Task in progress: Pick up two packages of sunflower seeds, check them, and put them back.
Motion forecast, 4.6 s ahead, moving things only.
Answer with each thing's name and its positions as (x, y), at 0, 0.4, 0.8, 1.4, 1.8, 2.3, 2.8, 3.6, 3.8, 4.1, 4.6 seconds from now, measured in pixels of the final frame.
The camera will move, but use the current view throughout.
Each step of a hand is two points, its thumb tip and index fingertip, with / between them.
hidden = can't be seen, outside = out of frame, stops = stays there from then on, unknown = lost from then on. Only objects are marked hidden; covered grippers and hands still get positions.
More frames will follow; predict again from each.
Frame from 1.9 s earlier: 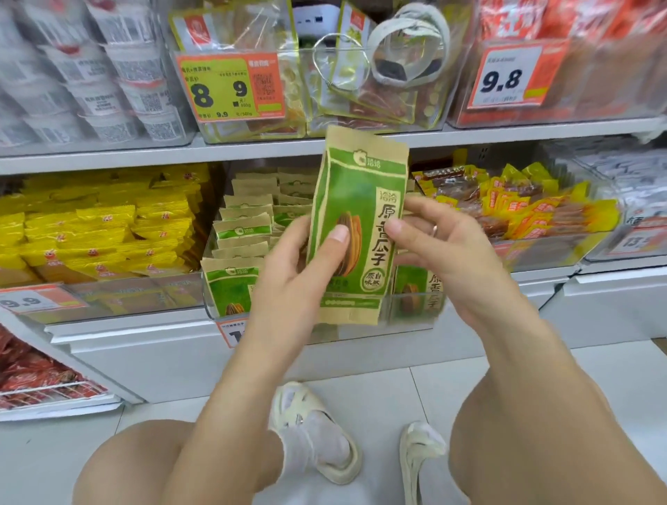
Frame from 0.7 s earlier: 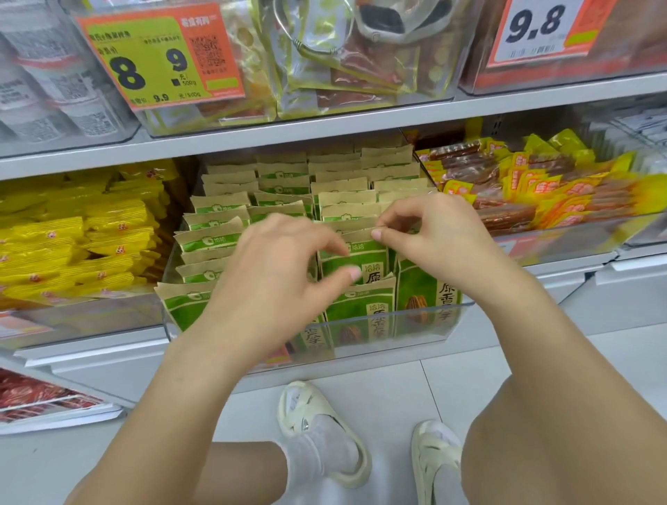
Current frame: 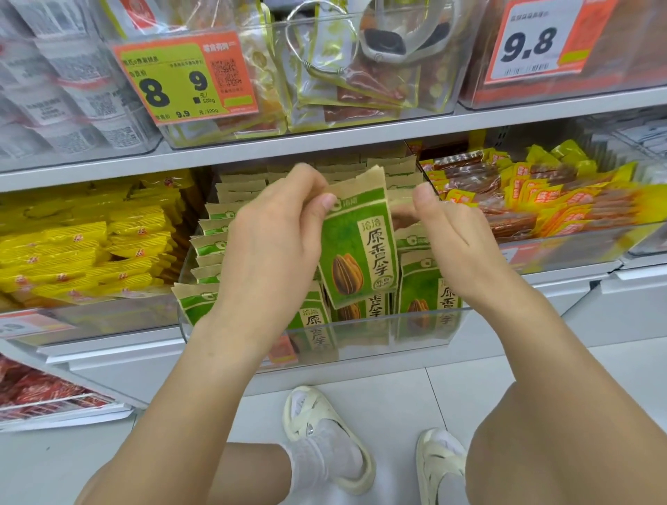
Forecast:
green sunflower seed packet: (356, 242) (352, 240) (346, 392) (349, 426) (334, 437) (361, 441) (315, 420) (299, 405) (325, 423) (355, 443) (351, 453)
left hand: (328, 189)/(325, 195) (310, 182)/(285, 159) (327, 393)/(326, 345) (328, 409)/(297, 390) (353, 418)/(322, 407) (358, 437)/(350, 416) (341, 463)/(320, 420) (318, 424)/(317, 383) (303, 426)/(327, 390) (325, 413)/(315, 375) (347, 402)/(330, 398)
right hand: (417, 182)/(370, 215) (380, 254)/(370, 220) (370, 391)/(354, 363) (386, 457)/(373, 399) (361, 469)/(349, 432) (362, 391)/(350, 400) (341, 465)/(343, 432) (316, 499)/(346, 443) (359, 426)/(372, 368) (393, 379)/(383, 389) (380, 395)/(370, 404)

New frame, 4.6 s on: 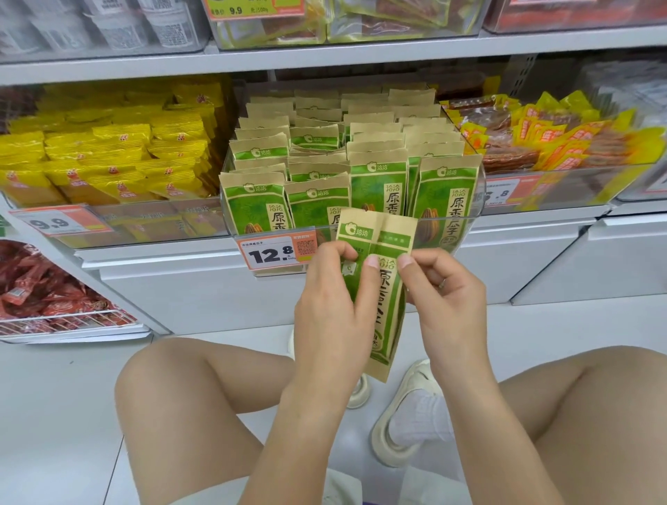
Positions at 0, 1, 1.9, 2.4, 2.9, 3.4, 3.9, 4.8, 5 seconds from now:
green sunflower seed packet: (377, 292) (377, 303) (368, 249) (345, 233) (339, 240) (388, 191) (388, 160) (385, 213) (388, 209)
left hand: (375, 256)/(360, 257) (378, 264)/(368, 271) (399, 287)/(367, 243) (362, 262)/(363, 243) (361, 255)/(378, 246) (382, 225)/(370, 194) (374, 165)/(353, 150) (375, 187)/(369, 177) (368, 130)/(355, 118)
right hand: (400, 258)/(392, 263) (398, 266)/(386, 270) (405, 234)/(398, 241) (380, 280)/(380, 289) (352, 292)/(363, 306) (397, 219)/(405, 187) (403, 163)/(411, 161) (397, 187)/(400, 185) (389, 160)/(395, 163)

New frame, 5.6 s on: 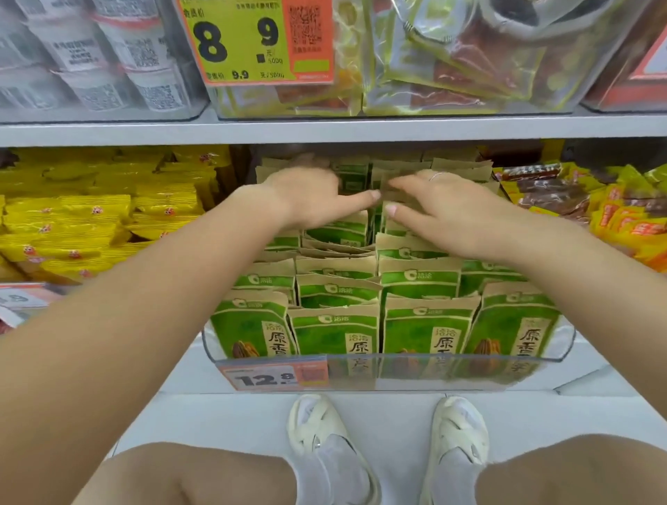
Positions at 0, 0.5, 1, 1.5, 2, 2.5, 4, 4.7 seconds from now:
green sunflower seed packet: (351, 175) (351, 175) (334, 203) (353, 172) (434, 222) (403, 470) (374, 483) (374, 482)
left hand: (378, 192)/(333, 209) (378, 233)/(344, 232) (371, 233)/(336, 222) (292, 194)/(290, 195) (419, 247)/(405, 180) (359, 429)/(362, 396) outside/(360, 466) outside/(387, 467)
right hand: (384, 203)/(385, 175) (346, 186)/(349, 160) (345, 184)/(347, 185) (381, 146)/(385, 149) (509, 87)/outside (422, 496)/(410, 431) outside outside

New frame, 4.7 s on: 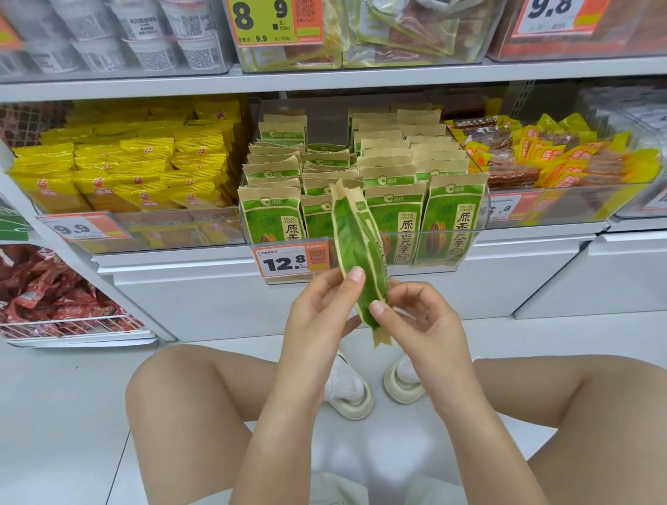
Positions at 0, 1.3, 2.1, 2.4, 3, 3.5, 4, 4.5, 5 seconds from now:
green sunflower seed packet: (361, 260) (362, 299) (362, 307) (369, 311) (341, 257) (338, 258) (325, 267) (355, 217) (392, 62)
left hand: (362, 272)/(369, 268) (356, 259)/(350, 264) (371, 263)/(352, 267) (377, 269)/(361, 275) (358, 266)/(332, 270) (345, 263)/(327, 269) (328, 258)/(343, 248) (342, 204)/(358, 200) (318, 149)/(305, 136)
right hand: (363, 307)/(387, 298) (378, 265)/(371, 266) (382, 267)/(375, 275) (383, 274)/(381, 278) (367, 317)/(372, 313) (364, 303)/(359, 310) (343, 291)/(345, 287) (387, 207)/(374, 211) (408, 88)/(407, 71)

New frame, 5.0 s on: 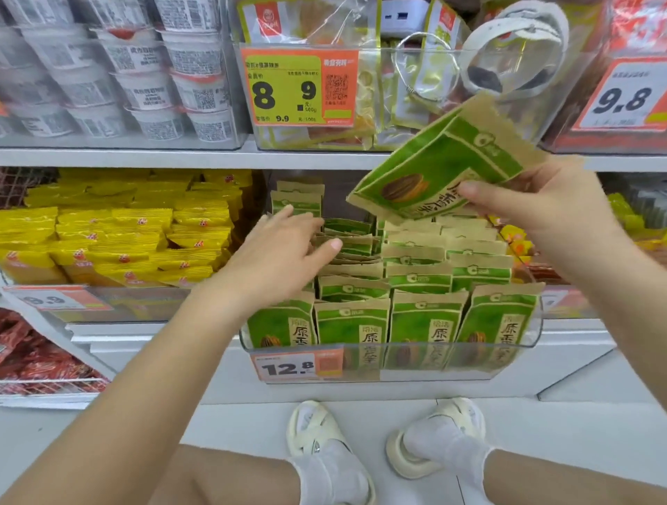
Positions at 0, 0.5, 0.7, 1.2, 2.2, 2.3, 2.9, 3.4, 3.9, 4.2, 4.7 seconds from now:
green sunflower seed packet: (443, 165) (373, 196) (365, 198) (349, 213) (342, 194) stops
green sunflower seed packet: hidden hidden hidden hidden hidden hidden (329, 229) (329, 229) (333, 223) (338, 213) (396, 229)
left hand: (339, 239)/(323, 215) (364, 242)/(341, 225) (363, 243)/(341, 227) (363, 242)/(343, 223) (364, 242)/(344, 237) (362, 243)/(345, 234) (361, 242)/(342, 223) (351, 243)/(338, 234) (346, 243)/(332, 230) (332, 227)/(318, 202) (361, 223)/(359, 196)
right hand: (458, 192)/(456, 170) (386, 200)/(383, 174) (378, 198)/(371, 176) (361, 213)/(370, 188) (339, 212)/(335, 190) (342, 211)/(337, 192) (342, 216)/(339, 202) (353, 221)/(349, 205) (362, 202)/(343, 200) (380, 184)/(358, 181) (408, 143)/(404, 148)

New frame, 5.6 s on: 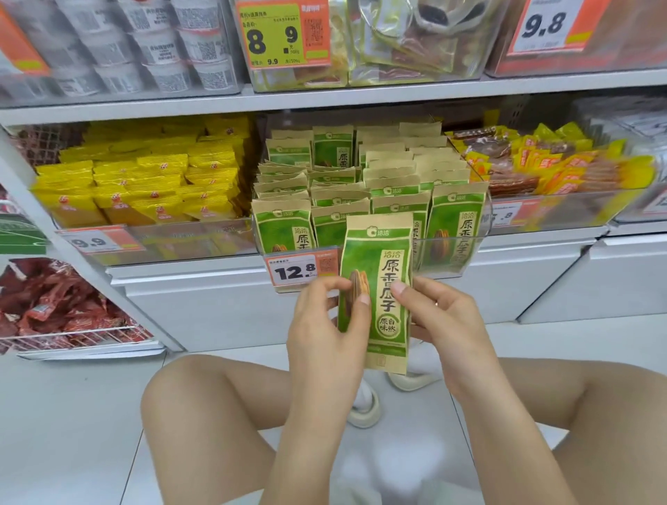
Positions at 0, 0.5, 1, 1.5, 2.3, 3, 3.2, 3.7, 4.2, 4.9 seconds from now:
green sunflower seed packet: (376, 293) (374, 296) (400, 312) (408, 311) (337, 265) (371, 305) (383, 317) (379, 317) (376, 319) (377, 302)
left hand: (368, 292)/(354, 283) (398, 318)/(363, 294) (406, 340)/(388, 321) (402, 339)/(393, 321) (339, 288)/(338, 282) (355, 298)/(367, 288) (364, 304)/(378, 299) (387, 281)/(357, 290) (365, 281)/(362, 287) (349, 260)/(355, 278)
right hand: (393, 287)/(381, 276) (388, 278)/(382, 277) (411, 261)/(402, 290) (415, 259)/(408, 288) (365, 322)/(365, 322) (403, 285)/(387, 273) (410, 280)/(393, 285) (397, 284)/(385, 281) (392, 285)/(378, 283) (386, 301)/(366, 292)

